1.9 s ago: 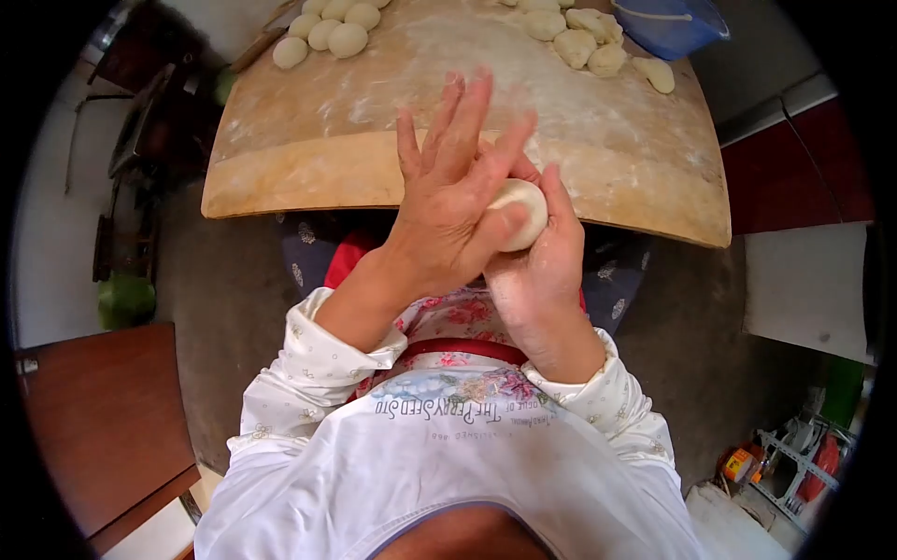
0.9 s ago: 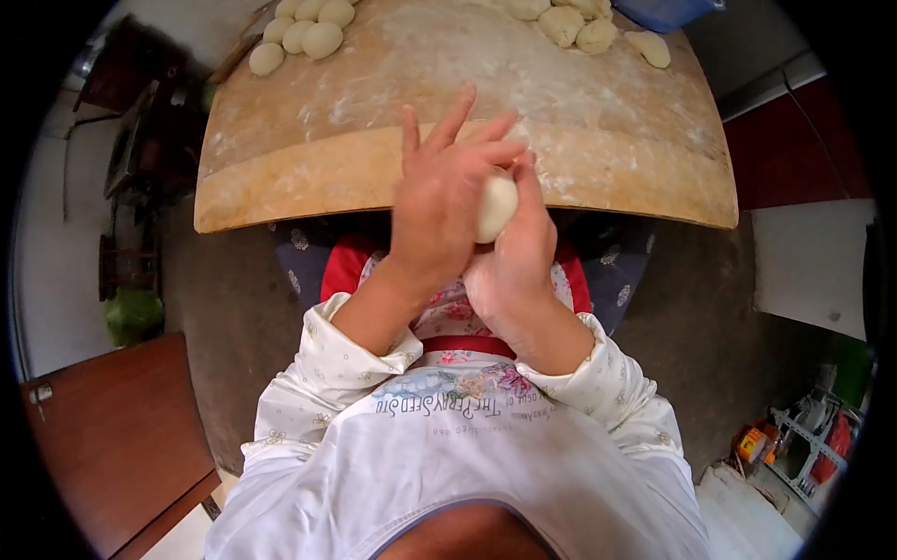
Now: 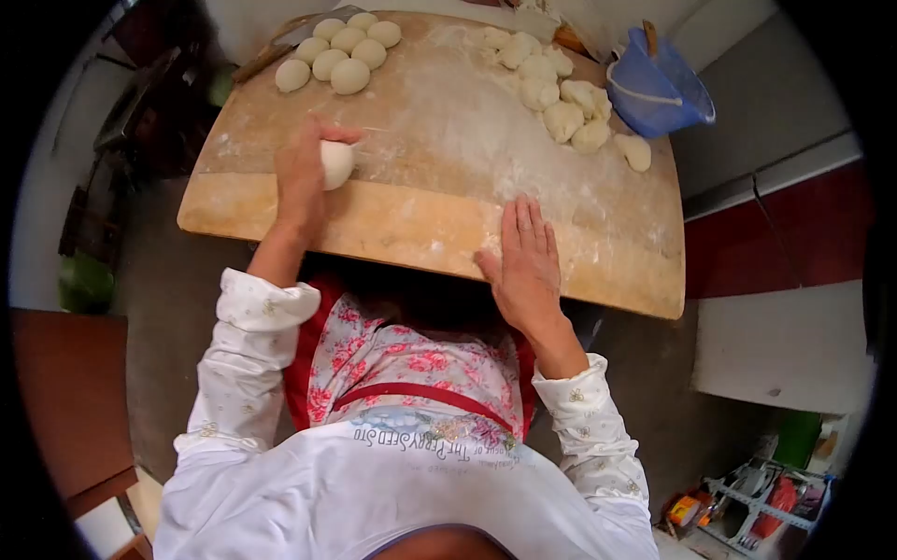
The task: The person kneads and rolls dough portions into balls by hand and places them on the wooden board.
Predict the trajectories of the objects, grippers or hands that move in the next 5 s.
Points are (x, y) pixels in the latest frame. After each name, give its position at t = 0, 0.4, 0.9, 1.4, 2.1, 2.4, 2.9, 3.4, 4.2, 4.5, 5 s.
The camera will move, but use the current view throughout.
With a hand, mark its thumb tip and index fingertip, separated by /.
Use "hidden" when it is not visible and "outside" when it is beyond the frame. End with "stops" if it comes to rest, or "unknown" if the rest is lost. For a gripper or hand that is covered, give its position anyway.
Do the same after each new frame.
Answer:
smooth dough ball: (332, 164) (320, 171) (324, 174) (355, 144) hidden hidden hidden (467, 181) (433, 185) (455, 181) (450, 184)
left hand: (316, 120)/(348, 141) (304, 129)/(332, 150) (310, 133)/(337, 154) (347, 101)/(373, 122) (533, 205)/(547, 182) (517, 154)/(497, 162) (537, 177)/(537, 124) (359, 148)/(354, 133) (375, 147)/(375, 131) (439, 135)/(429, 124) (424, 113)/(421, 103)
right hand: (483, 254)/(513, 204) (475, 115)/(497, 83) (453, 181)/(451, 131) (422, 221)/(413, 166) (557, 219)/(576, 182) (566, 212)/(582, 183) (517, 170)/(478, 159) (450, 205)/(447, 164) (456, 160)/(445, 142) (476, 151)/(466, 140) (487, 165)/(475, 148)

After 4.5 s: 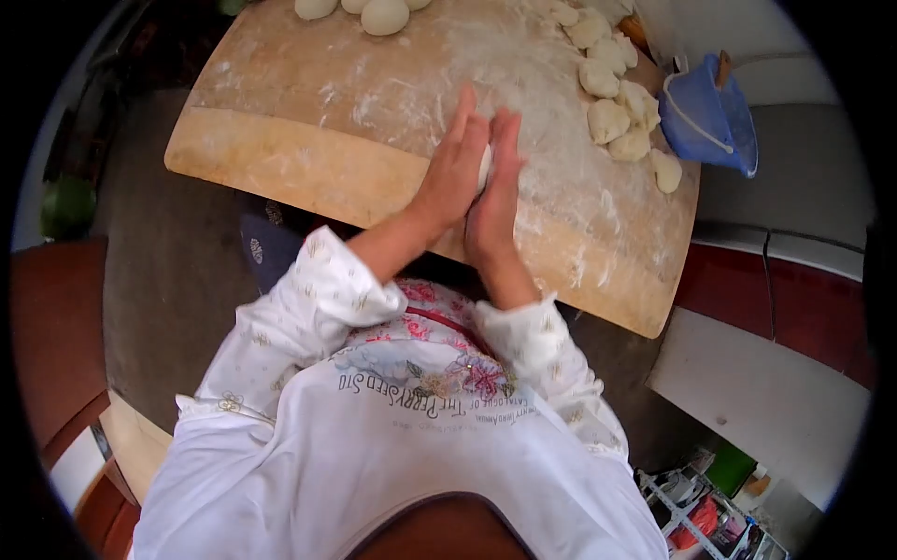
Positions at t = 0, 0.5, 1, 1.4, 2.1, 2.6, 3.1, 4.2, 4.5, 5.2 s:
smooth dough ball: (484, 167) (479, 170) (476, 167) (480, 175) (485, 171) (511, 158) (534, 147) (335, 21) stops
dough portion: (607, 120) (607, 120) (607, 120) (607, 120) (607, 120) (607, 120) (607, 120) (607, 120) (613, 110) (502, 200)
left hand: (481, 121)/(470, 94) (471, 94)/(466, 69) (468, 87)/(465, 62) (470, 95)/(469, 75) (494, 196)/(497, 118) (556, 224)/(603, 161) (524, 180)/(555, 142) (341, 34)/(307, 10) (305, 123)/(287, 88) (549, 143)/(548, 153)
right hand: (515, 148)/(505, 120) (524, 170)/(513, 133) (548, 192)/(525, 140) (541, 183)/(526, 127) (655, 242)/(640, 197) (646, 263)/(633, 233) (635, 258)/(622, 238) (616, 155)/(633, 147) (613, 118)/(630, 117) (526, 207)/(533, 192)

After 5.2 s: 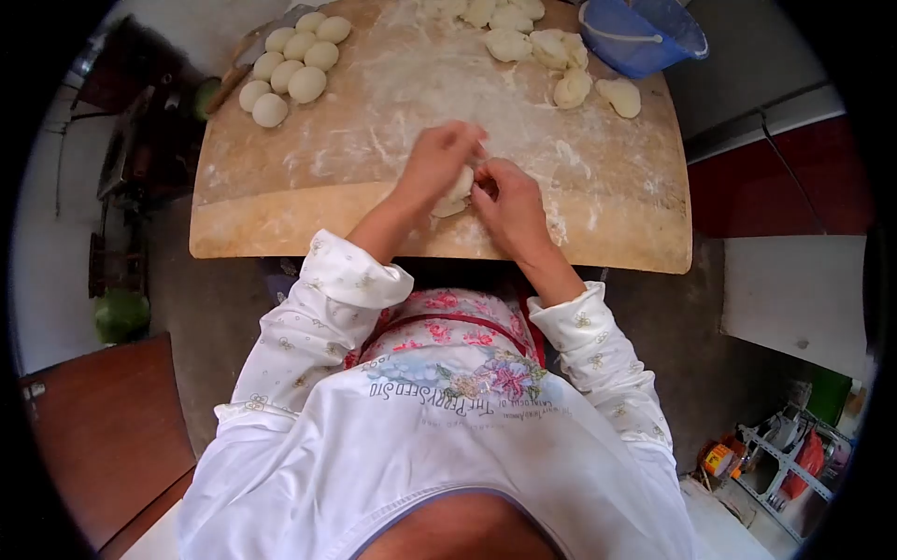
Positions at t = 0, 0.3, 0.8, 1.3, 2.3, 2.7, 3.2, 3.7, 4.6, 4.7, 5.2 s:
dough portion: (454, 192) hidden hidden hidden (464, 172) (462, 172) (459, 171) (456, 171) (463, 171) (463, 171) (472, 164)
left hand: (465, 124)/(475, 132) (501, 137)/(498, 137) (496, 138)/(487, 139) (494, 135)/(484, 150) (477, 101)/(478, 108) (492, 134)/(485, 136) (482, 131)/(477, 136) (469, 107)/(480, 116) (496, 127)/(497, 121) (490, 113)/(490, 109) (472, 130)/(476, 129)
right hand: (476, 189)/(476, 173) (487, 177)/(487, 169) (480, 170)/(480, 156) (481, 174)/(482, 160) (479, 170)/(477, 157) (478, 173)/(480, 155) (473, 185)/(467, 169) (466, 178)/(469, 158) (477, 174)/(480, 164) (474, 167)/(479, 158) (470, 164)/(471, 151)

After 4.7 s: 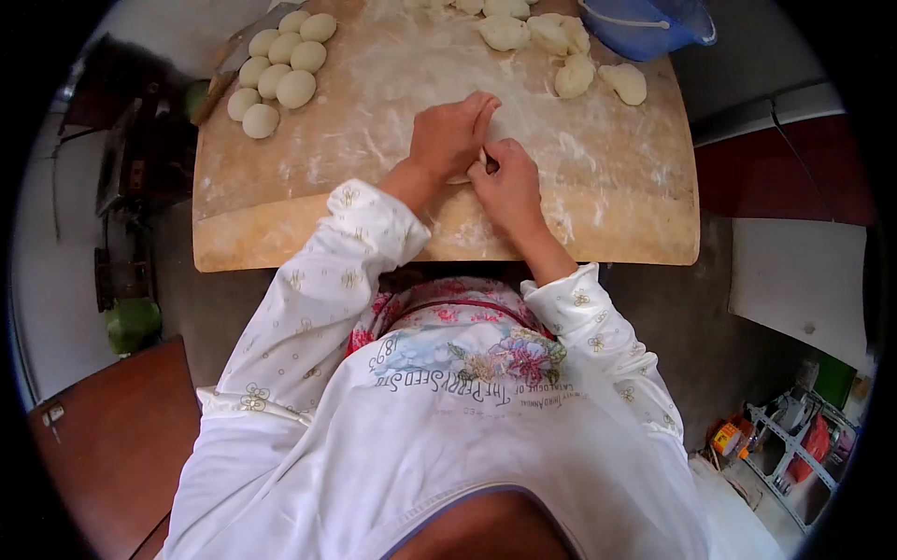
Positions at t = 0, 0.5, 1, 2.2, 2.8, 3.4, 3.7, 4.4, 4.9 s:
dough portion: (464, 169) (473, 163) hidden (437, 151) (425, 150) (418, 138) hidden hidden hidden
left hand: (488, 109)/(488, 103) (471, 129)/(475, 127) (473, 124)/(469, 120) (433, 101)/(439, 102) (414, 103)/(421, 108) (401, 94)/(421, 104) (426, 104)/(425, 102) (415, 105)/(419, 101) (410, 122)/(405, 117)
right hand: (475, 167)/(480, 156) (470, 164)/(471, 150) (461, 174)/(462, 160) (437, 163)/(432, 150) (426, 166)/(427, 146) (422, 155)/(424, 128) (423, 148)/(420, 128) (421, 157)/(418, 136) (414, 164)/(407, 152)

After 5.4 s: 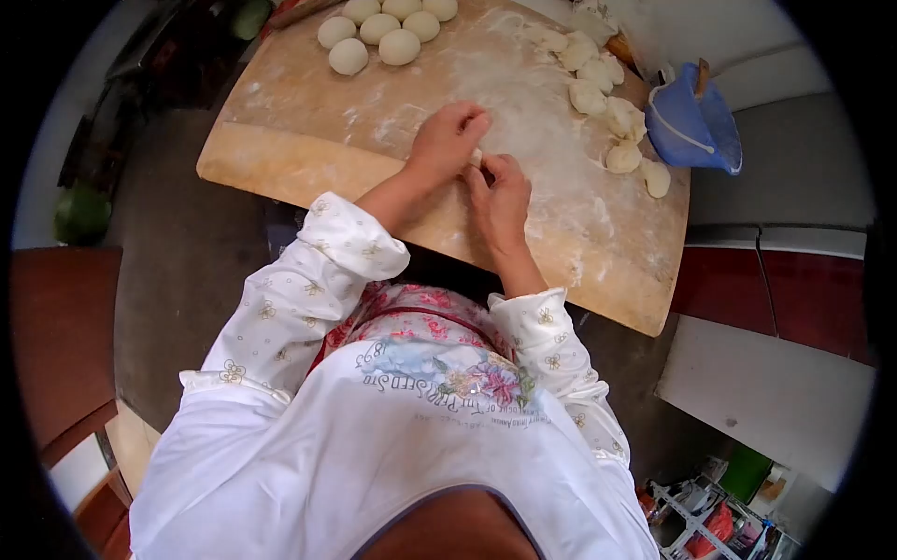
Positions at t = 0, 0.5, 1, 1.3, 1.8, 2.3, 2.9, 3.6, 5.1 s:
dough portion: (474, 158) (478, 156) (475, 138) (484, 144) (502, 157) (523, 174) (527, 289) (501, 280) (500, 303)
left hand: (485, 118)/(484, 125) (485, 113)/(478, 141) (482, 104)/(479, 122) (497, 147)/(480, 144) (494, 131)/(485, 133) (553, 197)/(537, 133) (546, 344)/(579, 261) (518, 251)/(517, 243) (522, 332)/(545, 269)
right hand: (469, 169)/(474, 161) (469, 171)/(475, 170) (469, 155)/(474, 161) (475, 167)/(479, 162) (467, 159)/(469, 150) (574, 169)/(531, 133) (581, 262)/(577, 203) (568, 273)/(541, 207) (540, 269)/(508, 244)

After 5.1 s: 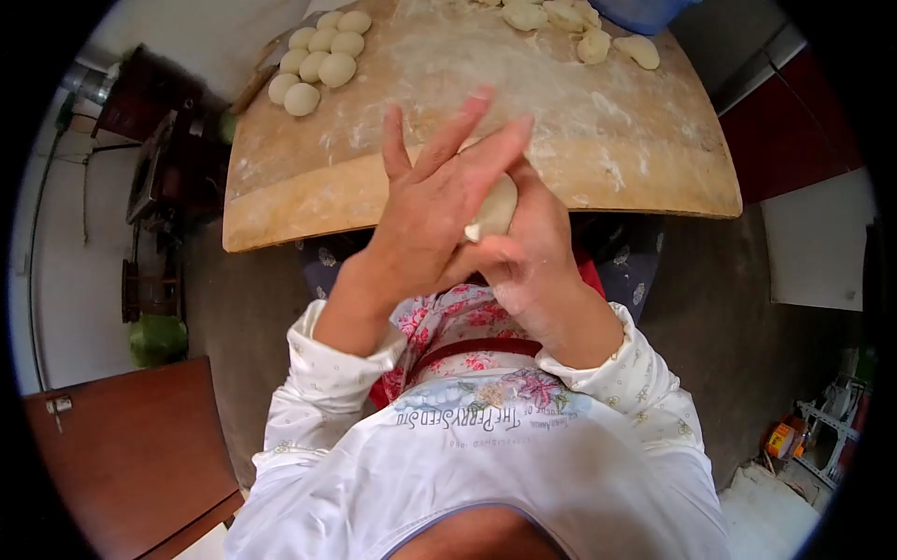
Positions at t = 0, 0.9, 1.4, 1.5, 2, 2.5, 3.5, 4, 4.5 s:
dough portion: (492, 207) (478, 203) (451, 189) (469, 194) (472, 185) (377, 157) (337, 161) stops
left hand: (524, 223)/(519, 144) (479, 192)/(479, 116) (386, 144)/(445, 128) (411, 151)/(451, 128) (472, 169)/(483, 136) (350, 120)/(387, 133) (321, 136)/(348, 146) stops
right hand: (515, 148)/(473, 148) (510, 151)/(461, 152) (536, 134)/(476, 119) (522, 136)/(466, 126) (532, 137)/(469, 128) (455, 123)/(448, 127) (436, 20)/outside (401, 87)/(382, 62) (402, 93)/(396, 63)

